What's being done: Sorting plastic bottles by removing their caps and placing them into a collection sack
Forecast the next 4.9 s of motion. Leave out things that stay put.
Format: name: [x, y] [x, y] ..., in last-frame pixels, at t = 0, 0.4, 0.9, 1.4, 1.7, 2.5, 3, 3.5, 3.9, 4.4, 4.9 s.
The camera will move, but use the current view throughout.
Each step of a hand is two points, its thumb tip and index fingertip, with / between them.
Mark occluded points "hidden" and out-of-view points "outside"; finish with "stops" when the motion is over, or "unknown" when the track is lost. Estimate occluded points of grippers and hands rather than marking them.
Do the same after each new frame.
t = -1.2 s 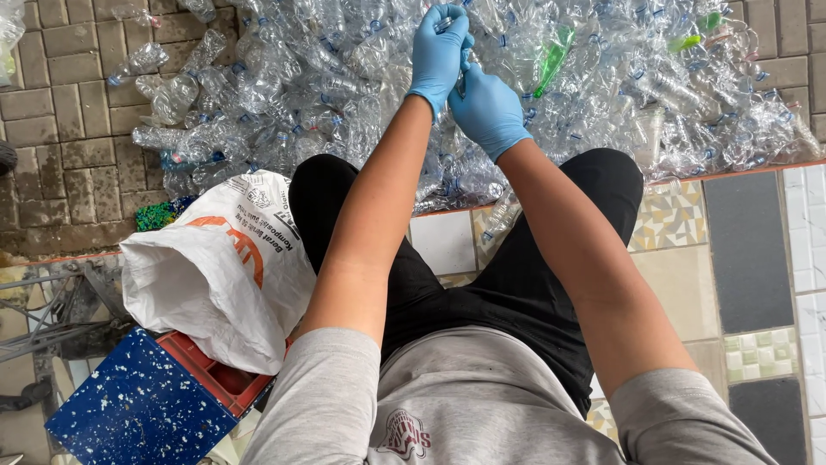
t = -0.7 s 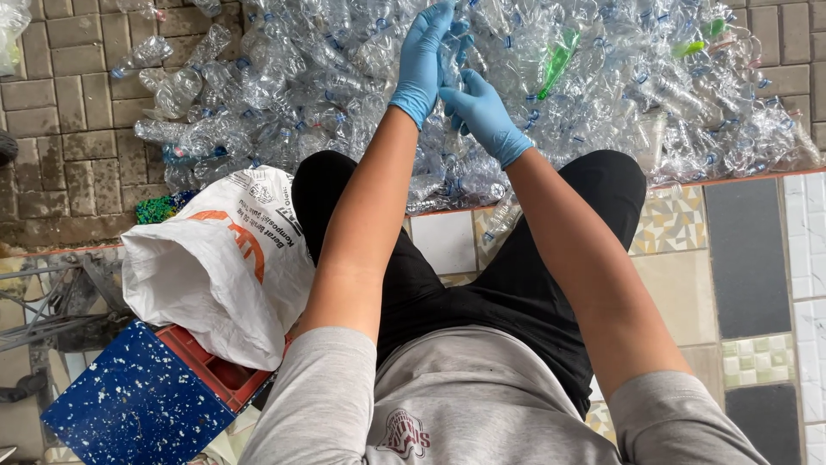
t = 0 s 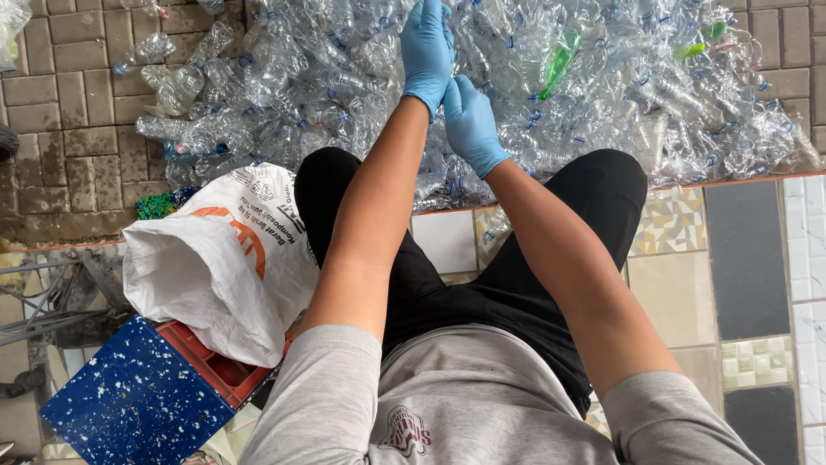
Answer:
crushed clear plastic bottle: [449, 62] [450, 71] [419, 83] [352, 102] [329, 126] [106, 296] hidden hidden hidden hidden hidden
left hand: outside/[450, 16] [395, 4]/outside [365, 22]/[401, 10] [290, 70]/[309, 38] [276, 124]/[273, 91] [95, 331]/[87, 334] [150, 330]/[119, 337] [165, 271]/[115, 254] [336, 133]/[311, 89] [435, 153]/[428, 144] [426, 141]/[422, 140]
right hand: [451, 86]/[449, 99] [479, 59]/[434, 99] [461, 65]/[412, 103] [416, 75]/[387, 104] [388, 86]/[360, 104] [345, 140]/[330, 151] [337, 143]/[322, 154] [390, 129]/[378, 137] [447, 134]/[438, 138] [457, 105]/[454, 107] [427, 100]/[437, 88]

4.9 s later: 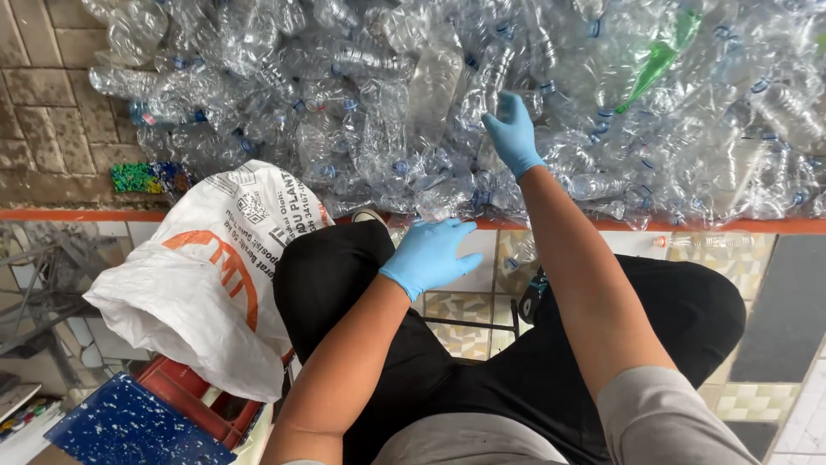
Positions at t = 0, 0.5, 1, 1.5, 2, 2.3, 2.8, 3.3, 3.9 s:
clear plastic bottle with blue neck ring: [485, 85] [498, 68] [509, 81] [538, 80] [584, 132] [604, 137] [604, 136] [585, 149] [624, 149]
left hand: [479, 254]/[471, 227] [471, 255]/[467, 225] [488, 254]/[479, 215] [592, 179]/[511, 89] [659, 233]/[641, 159] [689, 261]/[681, 153] [708, 250]/[697, 193] [671, 219]/[638, 219] [694, 308]/[743, 191]
right hand: [482, 113]/[499, 92] [462, 117]/[510, 82] [483, 154]/[535, 108] [492, 247]/[572, 177] [552, 349]/[638, 286] [542, 364]/[640, 272] [555, 340]/[604, 297] [579, 330]/[604, 326] [606, 332]/[606, 307]

